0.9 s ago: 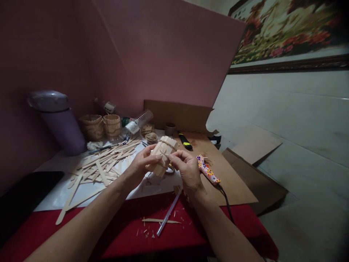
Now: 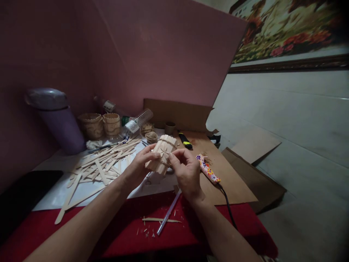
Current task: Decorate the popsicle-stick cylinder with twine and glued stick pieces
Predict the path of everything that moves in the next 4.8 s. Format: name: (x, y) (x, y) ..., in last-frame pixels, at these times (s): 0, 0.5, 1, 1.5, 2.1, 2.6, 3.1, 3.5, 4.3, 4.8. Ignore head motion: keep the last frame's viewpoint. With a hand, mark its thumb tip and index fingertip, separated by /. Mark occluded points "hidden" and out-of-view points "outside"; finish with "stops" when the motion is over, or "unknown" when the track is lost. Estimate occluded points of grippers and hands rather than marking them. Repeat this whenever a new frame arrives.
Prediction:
left hand: (162, 154)/(164, 146) (160, 153)/(161, 145) (160, 153)/(161, 144) (160, 153)/(159, 142) (162, 154)/(161, 143) (161, 152)/(158, 144) (160, 151)/(154, 141) (162, 152)/(157, 141) (161, 152)/(157, 144) (161, 152)/(157, 146)
right hand: (170, 154)/(170, 158) (168, 162)/(165, 162) (167, 158)/(166, 162) (164, 158)/(166, 164) (166, 158)/(165, 160) (170, 157)/(168, 159) (169, 158)/(168, 162) (168, 158)/(166, 161) (162, 155)/(168, 151) (164, 155)/(170, 150)

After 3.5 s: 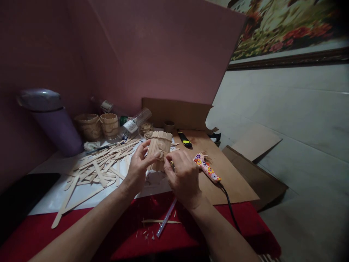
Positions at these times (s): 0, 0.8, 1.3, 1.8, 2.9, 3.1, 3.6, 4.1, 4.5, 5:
left hand: (160, 152)/(155, 141) (159, 153)/(156, 143) (159, 152)/(155, 145) (160, 152)/(157, 145) (159, 151)/(155, 142) (157, 151)/(155, 143) (160, 153)/(160, 145) stops
right hand: (167, 158)/(165, 161) (161, 155)/(167, 151) (162, 156)/(168, 150) (162, 156)/(168, 149) (167, 159)/(163, 160) (168, 160)/(163, 158) (173, 155)/(166, 155) (173, 155)/(170, 152) (174, 158)/(165, 155) (174, 156)/(166, 158)

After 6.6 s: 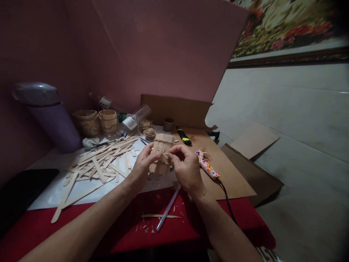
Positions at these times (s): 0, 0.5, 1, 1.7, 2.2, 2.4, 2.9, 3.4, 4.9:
popsicle-stick cylinder with twine: (161, 154) (161, 155) (161, 154) (162, 155) (148, 145) (141, 140) (123, 126) (130, 139) (140, 143)
left hand: (162, 151)/(162, 144) (161, 152)/(161, 150) (162, 151)/(160, 152) (164, 150)/(162, 152) (149, 143)/(148, 142) (141, 135)/(142, 134) (125, 121)/(124, 120) (127, 134)/(132, 133) (139, 145)/(140, 133)
right hand: (170, 154)/(168, 154) (168, 151)/(168, 155) (169, 150)/(166, 155) (168, 150)/(169, 156) (176, 145)/(177, 148) (173, 148)/(175, 150) (165, 158)/(161, 159) (159, 166)/(155, 169) (156, 174)/(151, 176)

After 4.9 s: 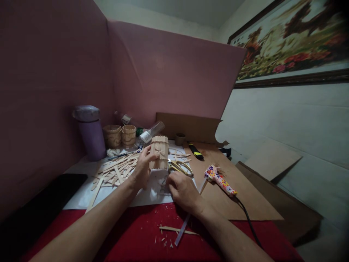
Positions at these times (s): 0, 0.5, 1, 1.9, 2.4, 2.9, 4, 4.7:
popsicle-stick cylinder with twine: (159, 154) (164, 154) (173, 164) (173, 168) stops
left hand: (159, 154)/(158, 145) (164, 157)/(163, 147) (173, 165)/(175, 152) (174, 167)/(176, 154) (174, 167)/(178, 156) (173, 166)/(172, 153) (173, 166)/(172, 154) (174, 165)/(174, 156)
right hand: (172, 185)/(167, 186) (175, 167)/(174, 170) (180, 161)/(186, 157) (176, 165)/(180, 155) (180, 162)/(180, 154) (178, 168)/(177, 170) stops

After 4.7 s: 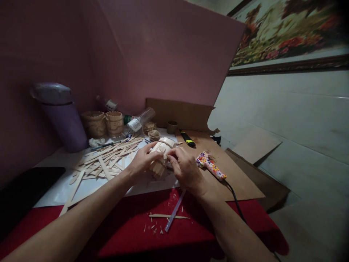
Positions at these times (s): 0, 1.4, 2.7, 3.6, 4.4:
popsicle-stick cylinder with twine: (161, 157) (138, 138) (131, 135) (139, 137) (143, 148)
left hand: (163, 153)/(164, 144) (139, 133)/(139, 134) (135, 133)/(131, 134) (141, 133)/(139, 136) (149, 142)/(143, 141)
right hand: (170, 155)/(167, 158) (206, 140)/(197, 152) (175, 153)/(173, 157) (180, 148)/(178, 153) (158, 173)/(158, 176)

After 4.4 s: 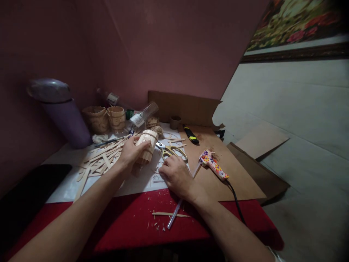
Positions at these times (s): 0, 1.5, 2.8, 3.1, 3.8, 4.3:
left hand: (152, 141)/(146, 139) (133, 127)/(133, 132) (141, 135)/(139, 136) (142, 135)/(139, 137) (141, 136)/(143, 134) (144, 137)/(143, 135)
right hand: (161, 172)/(160, 174) (177, 157)/(172, 158) (177, 167)/(177, 156) (175, 163)/(178, 156) (168, 173)/(166, 154) (173, 159)/(169, 166)

